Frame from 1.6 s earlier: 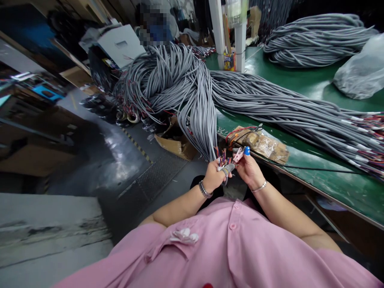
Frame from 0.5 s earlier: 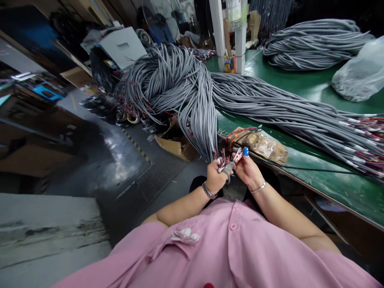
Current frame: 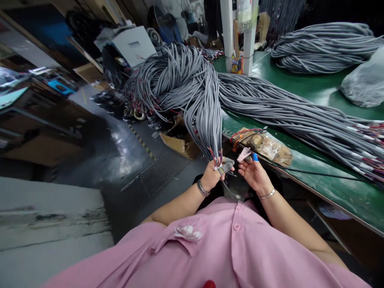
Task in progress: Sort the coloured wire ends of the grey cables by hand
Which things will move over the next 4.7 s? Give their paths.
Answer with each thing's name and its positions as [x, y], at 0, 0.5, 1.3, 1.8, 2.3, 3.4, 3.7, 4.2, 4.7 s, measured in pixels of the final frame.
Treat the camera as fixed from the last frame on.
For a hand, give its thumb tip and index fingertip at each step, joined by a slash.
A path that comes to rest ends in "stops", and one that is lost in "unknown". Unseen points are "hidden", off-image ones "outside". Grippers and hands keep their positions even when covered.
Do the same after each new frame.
bunch of grey cables with coloured wire ends: [217, 162] [225, 173] [224, 186] [190, 162] [211, 163] [214, 167] stops
right hand: [254, 155]/[247, 160] [234, 179]/[233, 171] [233, 187]/[232, 183] [248, 180]/[248, 178] [237, 176]/[236, 173] [231, 172]/[234, 173] [229, 170]/[230, 167] [231, 168]/[232, 169] [233, 168]/[234, 170]

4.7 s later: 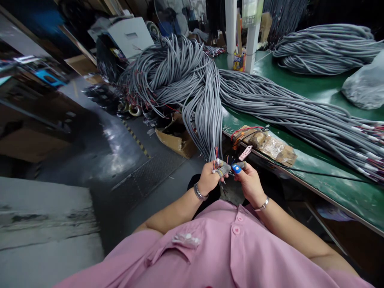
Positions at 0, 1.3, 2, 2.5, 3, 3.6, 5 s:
bunch of grey cables with coloured wire ends: [217, 165] [225, 157] [222, 162] [223, 159] [224, 159] stops
left hand: [230, 167]/[227, 172] [237, 163]/[232, 167] [238, 169]/[232, 173] [239, 165]/[232, 170] [239, 166]/[232, 171] [237, 168]/[231, 172] [237, 162]/[233, 169]
right hand: [235, 167]/[235, 169] [252, 148]/[245, 151] [253, 150]/[245, 152] [254, 148]/[243, 152] [253, 148]/[246, 151] [255, 147]/[245, 152] [254, 148]/[243, 151]

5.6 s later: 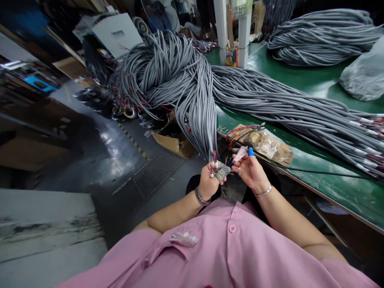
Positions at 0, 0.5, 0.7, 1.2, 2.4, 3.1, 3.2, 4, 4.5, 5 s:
bunch of grey cables with coloured wire ends: [214, 168] [216, 164] [217, 165] [215, 168] [218, 165] [222, 169] [224, 170] [223, 170] [215, 171] [212, 167]
left hand: [229, 168]/[224, 172] [229, 164]/[226, 170] [230, 164]/[227, 170] [228, 168]/[224, 173] [233, 168]/[228, 172] [234, 170]/[229, 176] [234, 174]/[228, 178] [236, 175]/[233, 179] [230, 176]/[229, 181] [226, 169]/[227, 177]
right hand: [250, 149]/[239, 154] [248, 150]/[238, 154] [247, 149]/[240, 151] [242, 162]/[235, 165] [247, 150]/[239, 156] [251, 153]/[237, 159] [242, 161]/[234, 164] [238, 172]/[237, 170] [230, 170]/[230, 172] [231, 170]/[232, 170]

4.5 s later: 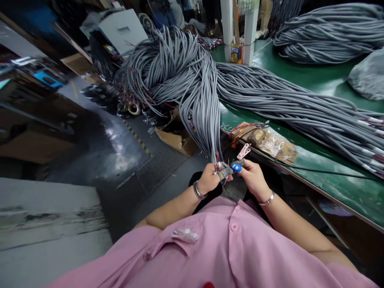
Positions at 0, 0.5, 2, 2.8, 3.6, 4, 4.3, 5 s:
bunch of grey cables with coloured wire ends: [218, 167] [215, 163] [225, 159] [221, 158] [219, 161] [220, 160] [221, 161] [226, 172]
left hand: [233, 172]/[232, 178] [229, 165]/[230, 173] [238, 165]/[234, 170] [235, 162]/[233, 168] [234, 166]/[232, 171] [234, 162]/[232, 169] [235, 165]/[231, 171] [231, 178]/[229, 181]
right hand: [233, 166]/[233, 169] [234, 166]/[235, 167] [253, 146]/[240, 151] [249, 146]/[242, 150] [252, 147]/[244, 151] [252, 145]/[242, 149] [255, 146]/[242, 152] [234, 174]/[233, 171]

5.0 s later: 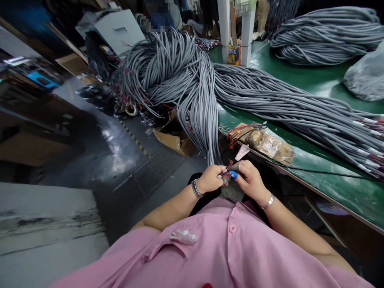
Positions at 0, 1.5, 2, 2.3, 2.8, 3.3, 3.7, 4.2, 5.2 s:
bunch of grey cables with coloured wire ends: [224, 174] [217, 167] [212, 165] [214, 165] [215, 161] [221, 161] [220, 163] stops
left hand: [229, 180]/[228, 182] [230, 172]/[226, 179] [226, 168]/[225, 176] [228, 167]/[226, 176] [230, 168]/[227, 172] [236, 169]/[231, 173] [234, 171]/[229, 175] [232, 165]/[230, 171] [231, 163]/[227, 169]
right hand: [232, 176]/[231, 173] [228, 165]/[230, 168] [233, 168]/[232, 168] [233, 168]/[233, 169] [246, 154]/[239, 158] [248, 148]/[241, 151] [254, 147]/[240, 152] [249, 148]/[239, 152] [248, 149]/[240, 151]

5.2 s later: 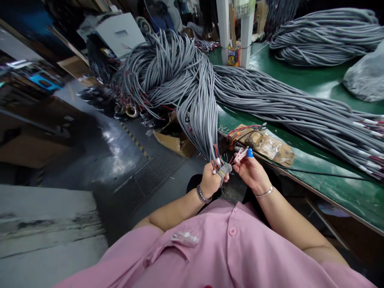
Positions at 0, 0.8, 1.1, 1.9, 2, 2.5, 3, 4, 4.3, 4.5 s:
bunch of grey cables with coloured wire ends: [217, 164] [215, 166] [216, 164] [212, 168] [210, 169] [220, 181] [214, 188] [216, 183] [219, 178] [214, 178]
left hand: [231, 165]/[227, 171] [229, 167]/[223, 171] [232, 164]/[226, 169] [227, 172]/[228, 166] [225, 171]/[227, 165] [228, 183]/[232, 169] [219, 188]/[226, 182] [213, 184]/[222, 172] [221, 179]/[220, 179] [221, 176]/[217, 177]
right hand: [248, 150]/[240, 152] [247, 151]/[240, 154] [247, 151]/[241, 153] [251, 159]/[246, 160] [249, 163]/[245, 162] [225, 189]/[226, 172] [218, 192]/[214, 186] [233, 181]/[233, 174] [230, 178]/[230, 171] [227, 178]/[225, 171]

